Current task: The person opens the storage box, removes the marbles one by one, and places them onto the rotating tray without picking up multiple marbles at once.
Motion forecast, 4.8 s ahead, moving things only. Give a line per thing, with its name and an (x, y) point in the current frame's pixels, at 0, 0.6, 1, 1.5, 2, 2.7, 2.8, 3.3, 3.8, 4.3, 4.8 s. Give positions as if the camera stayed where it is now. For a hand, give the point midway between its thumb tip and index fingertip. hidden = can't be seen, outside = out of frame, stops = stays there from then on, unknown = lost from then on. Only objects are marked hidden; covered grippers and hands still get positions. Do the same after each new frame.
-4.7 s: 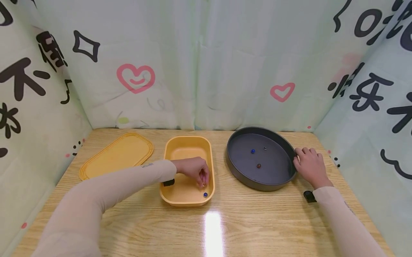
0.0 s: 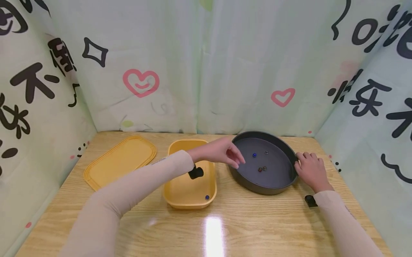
blue glass marble: (207, 197) (207, 197) (207, 197) (203, 199) (199, 196) (219, 168) (224, 164) (244, 144) (250, 147) (248, 151) (246, 156)
left hand: (245, 165) (214, 189) (212, 195) (208, 199) (205, 196) (225, 170) (229, 166) (249, 147) (253, 148) (252, 152) (250, 156)

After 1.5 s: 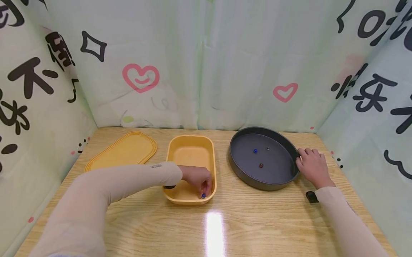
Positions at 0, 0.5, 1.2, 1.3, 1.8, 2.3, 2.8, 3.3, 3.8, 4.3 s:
blue glass marble: (203, 196) (200, 192) (220, 165) (225, 161) (245, 141) (251, 143) (249, 148) (247, 152) (247, 154) (248, 156)
left hand: (209, 196) (206, 193) (226, 167) (230, 163) (250, 143) (254, 145) (253, 148) (251, 153) (251, 154) unknown

